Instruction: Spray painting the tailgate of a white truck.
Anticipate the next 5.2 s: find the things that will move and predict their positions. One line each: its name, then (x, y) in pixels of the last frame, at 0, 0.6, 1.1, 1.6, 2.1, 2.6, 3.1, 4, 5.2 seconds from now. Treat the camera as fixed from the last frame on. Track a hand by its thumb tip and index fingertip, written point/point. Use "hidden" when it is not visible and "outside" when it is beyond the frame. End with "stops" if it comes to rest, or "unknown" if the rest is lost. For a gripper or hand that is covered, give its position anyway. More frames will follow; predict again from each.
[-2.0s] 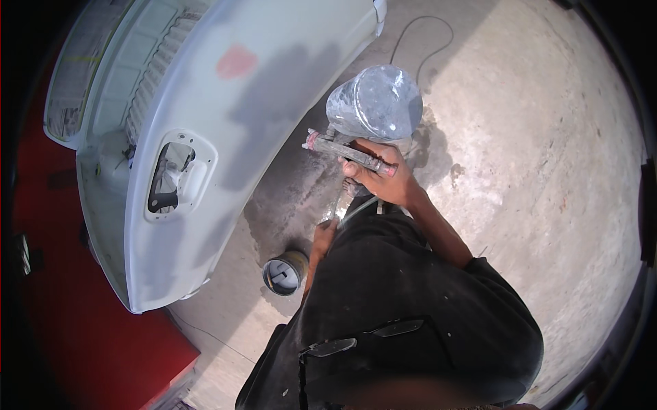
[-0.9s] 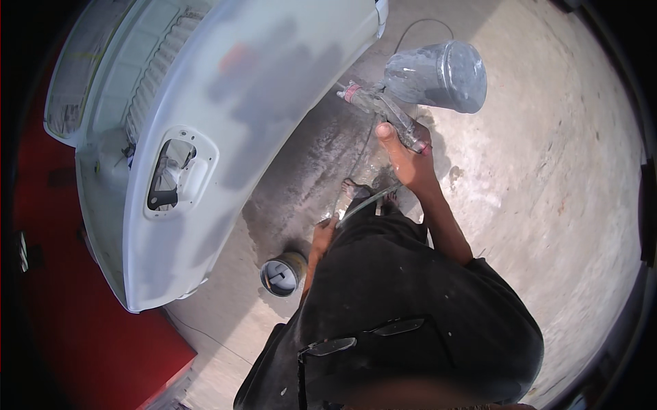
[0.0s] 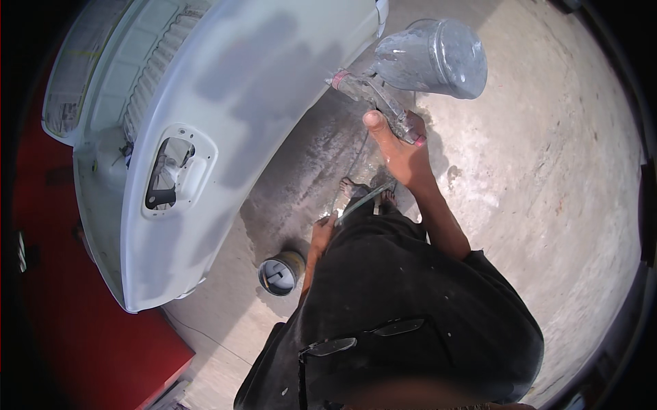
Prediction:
metal spray gun with paint cup: (390, 87) (337, 120) (403, 82) (357, 123) (380, 106) (375, 113) (403, 109) (407, 149) (260, 247)
green air hose: (364, 199) (352, 205) (361, 200) (357, 208) (363, 204) (365, 205) (376, 202) (415, 209) (343, 249)
left hand: (335, 211)/(339, 222) (335, 213)/(339, 224) (330, 215)/(335, 224) (335, 216)/(337, 225) (336, 216)/(338, 228) (337, 216)/(339, 227) (340, 216)/(341, 226) (359, 230)/(354, 230) (313, 284)/(325, 287)
right hand: (364, 111)/(365, 98) (322, 148)/(322, 142) (375, 98)/(374, 102) (336, 159)/(338, 140) (361, 128)/(363, 129) (357, 140)/(358, 129) (386, 134)/(388, 138) (398, 167)/(388, 159) (257, 265)/(263, 256)

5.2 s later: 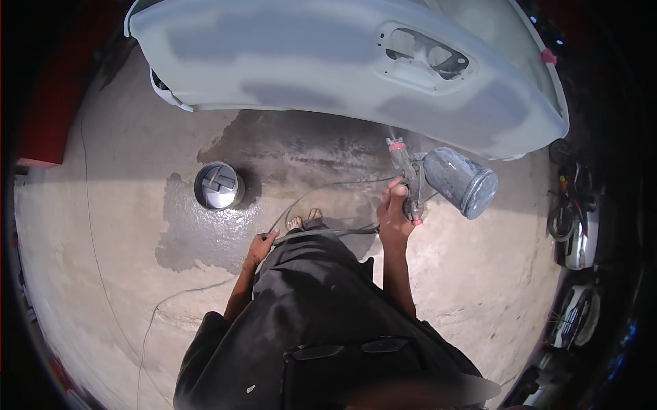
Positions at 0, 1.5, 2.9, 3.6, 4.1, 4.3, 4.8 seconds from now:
metal spray gun with paint cup: (423, 179) (379, 104) outside outside outside outside (555, 130)
green air hose: (334, 233) (322, 205) (359, 236) (310, 168) (323, 204) (344, 217) (422, 230)
left hand: (279, 232)/(277, 244) (266, 190)/(261, 201) (267, 199)/(264, 210) (235, 195)/(239, 206) (245, 194)/(246, 203) (257, 192)/(256, 202) (340, 190)/(336, 203)
right hand: (399, 183)/(388, 181) (354, 114)/(350, 122) (429, 2)/(434, 37) outside/(167, 8) outside/(257, 18) (356, 5)/(366, 42) (534, 129)/(528, 156)

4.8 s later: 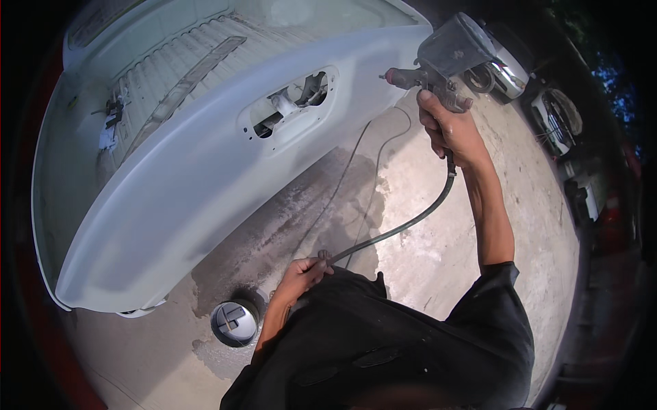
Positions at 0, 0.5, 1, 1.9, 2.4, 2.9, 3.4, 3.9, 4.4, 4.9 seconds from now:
metal spray gun with paint cup: (436, 74) (478, 59) (481, 48) (454, 20) (459, 11) (426, 13) (212, 87) (375, 93) (324, 161) (387, 145)
green air hose: (402, 228) (444, 165) (453, 135) (470, 144) (469, 114) (459, 157) (400, 200) (392, 234) (328, 261) (345, 246)
left hand: (324, 263)/(331, 272) (388, 212)/(392, 211) (426, 200)/(421, 184) (414, 197)/(422, 197) (441, 163)/(450, 163) (391, 224)/(401, 219) (335, 275)/(348, 269) (320, 282)/(329, 277) (291, 286)/(298, 283) (298, 276)/(305, 277)
right hand: (420, 91)/(433, 116) (464, 66)/(467, 78) (469, 48)/(469, 54) (453, 25)/(457, 37) (459, 20)/(461, 27) (426, 18)/(434, 36) (235, 67)/(296, 81) (366, 124)/(380, 143) (314, 208)/(319, 200) (370, 170)/(374, 178)

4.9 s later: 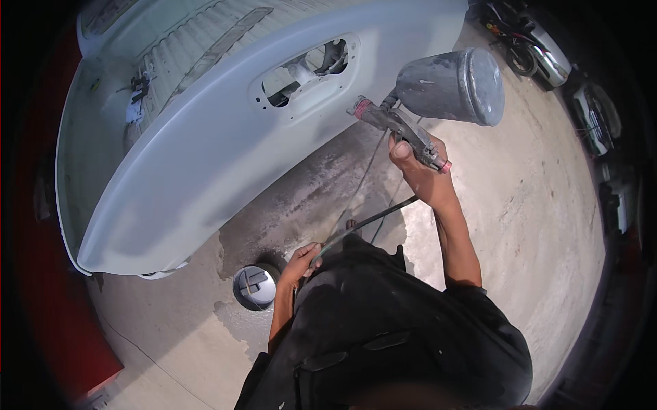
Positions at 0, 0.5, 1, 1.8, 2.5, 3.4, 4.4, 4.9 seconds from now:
metal spray gun with paint cup: (411, 118) (499, 75) (516, 67) (502, 99) (508, 138) (497, 133) (457, 119) (505, 106)
green air hose: (370, 219) (424, 175) (455, 142) (417, 182) (418, 206) (409, 204) (396, 191) (413, 172)
left hand: (319, 246)/(326, 248) (356, 207)/(364, 209) (401, 180)/(405, 179) (366, 186)/(370, 193) (372, 194)/(370, 202) (367, 197)/(368, 204) (355, 203)/(360, 208) (355, 196)/(359, 201)
right hand: (390, 143)/(396, 152) (485, 77)/(480, 96) (504, 64)/(499, 78) (498, 106)/(483, 114) (499, 149)/(490, 155) (490, 145)/(481, 149) (450, 130)/(444, 134) (493, 106)/(481, 120)

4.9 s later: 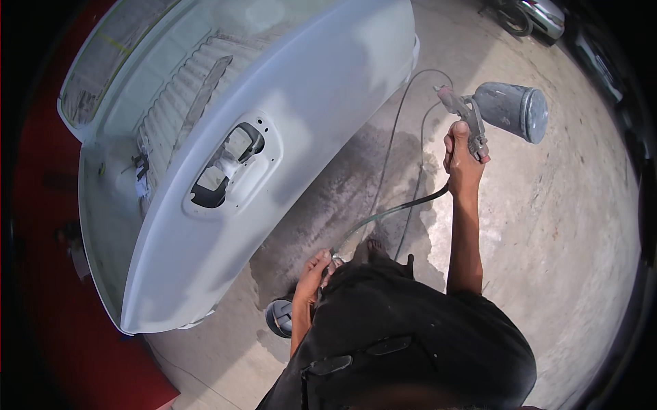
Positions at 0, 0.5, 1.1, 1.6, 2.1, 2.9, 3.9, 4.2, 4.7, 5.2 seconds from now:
metal spray gun with paint cup: (474, 113) (433, 124) (435, 155) (431, 161) (450, 165) (434, 172) (443, 148) (405, 183) (449, 139) (458, 141)
green air hose: (390, 211) (382, 223) (389, 240) (392, 243) (382, 241) (374, 240) (388, 225) (381, 242) (399, 224) (407, 225)
left hand: (328, 253)/(336, 254) (328, 258)/(337, 260) (336, 260)/(344, 260) (335, 258)/(343, 260) (328, 258)/(336, 261) (331, 265)/(336, 268) (341, 253)/(345, 258) (347, 256)/(351, 258) (349, 254)/(353, 253) (354, 254)/(357, 254)
right hand: (454, 122)/(447, 142) (420, 145)/(419, 156) (423, 174)/(421, 179) (419, 177)/(420, 186) (432, 172)/(429, 183) (416, 176)/(413, 184) (426, 153)/(423, 165) (400, 196)/(403, 195) (435, 147)/(436, 161) (444, 152)/(446, 168)

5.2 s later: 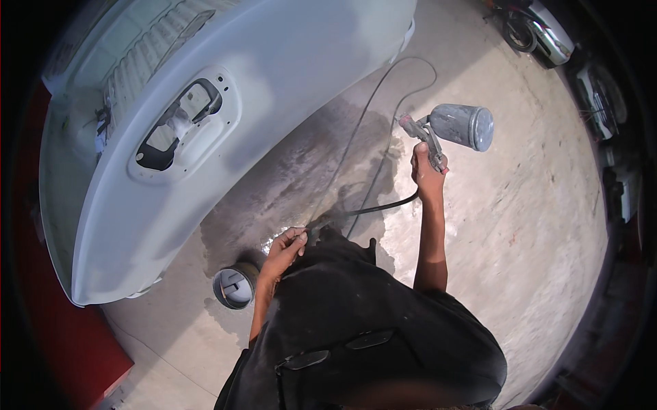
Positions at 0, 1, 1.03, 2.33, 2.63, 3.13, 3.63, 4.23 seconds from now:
metal spray gun with paint cup: (434, 133) (449, 117) (442, 118) (367, 191) (263, 263) (248, 302) (227, 304) (249, 280)
green air hose: (364, 210) (368, 202) (368, 202) (298, 244) (266, 275) (274, 290) (250, 307) (259, 300)
left hand: (305, 234)/(308, 234) (299, 229)/(304, 228) (299, 229)/(304, 227) (255, 263)/(265, 269) (229, 291)/(237, 298) (234, 299)/(241, 303) (227, 310)/(233, 313) (225, 305)/(231, 309)
right hand: (417, 141)/(416, 158) (427, 128)/(427, 150) (421, 130)/(422, 153) (356, 207)/(347, 199) (248, 287)/(260, 268) (236, 313)/(247, 300) (221, 316)/(227, 311) (237, 294)/(244, 288)

